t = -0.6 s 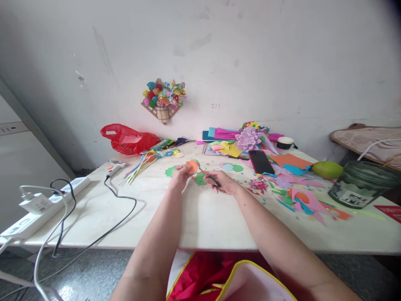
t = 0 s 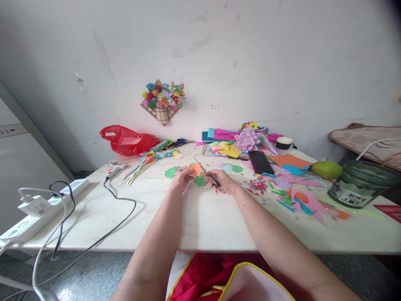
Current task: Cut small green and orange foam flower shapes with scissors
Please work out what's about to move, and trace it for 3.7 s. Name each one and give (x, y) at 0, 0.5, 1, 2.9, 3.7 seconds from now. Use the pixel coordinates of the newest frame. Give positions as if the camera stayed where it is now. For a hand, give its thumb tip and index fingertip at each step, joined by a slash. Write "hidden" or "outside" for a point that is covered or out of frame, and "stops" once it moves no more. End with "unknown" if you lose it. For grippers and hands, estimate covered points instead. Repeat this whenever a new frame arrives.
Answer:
orange foam flower shape: (195, 169) (198, 170) (198, 170) (198, 172) (202, 175)
black-handled scissors: (209, 176) (209, 176) (210, 175) (215, 176) (217, 168)
left hand: (194, 170)/(188, 173) (197, 171)/(190, 174) (197, 172)/(193, 173) (196, 173)/(190, 176) (200, 176)/(195, 178)
right hand: (203, 178)/(204, 179) (203, 177)/(205, 177) (201, 178)/(205, 177) (210, 179)/(212, 181) (210, 174)/(211, 168)

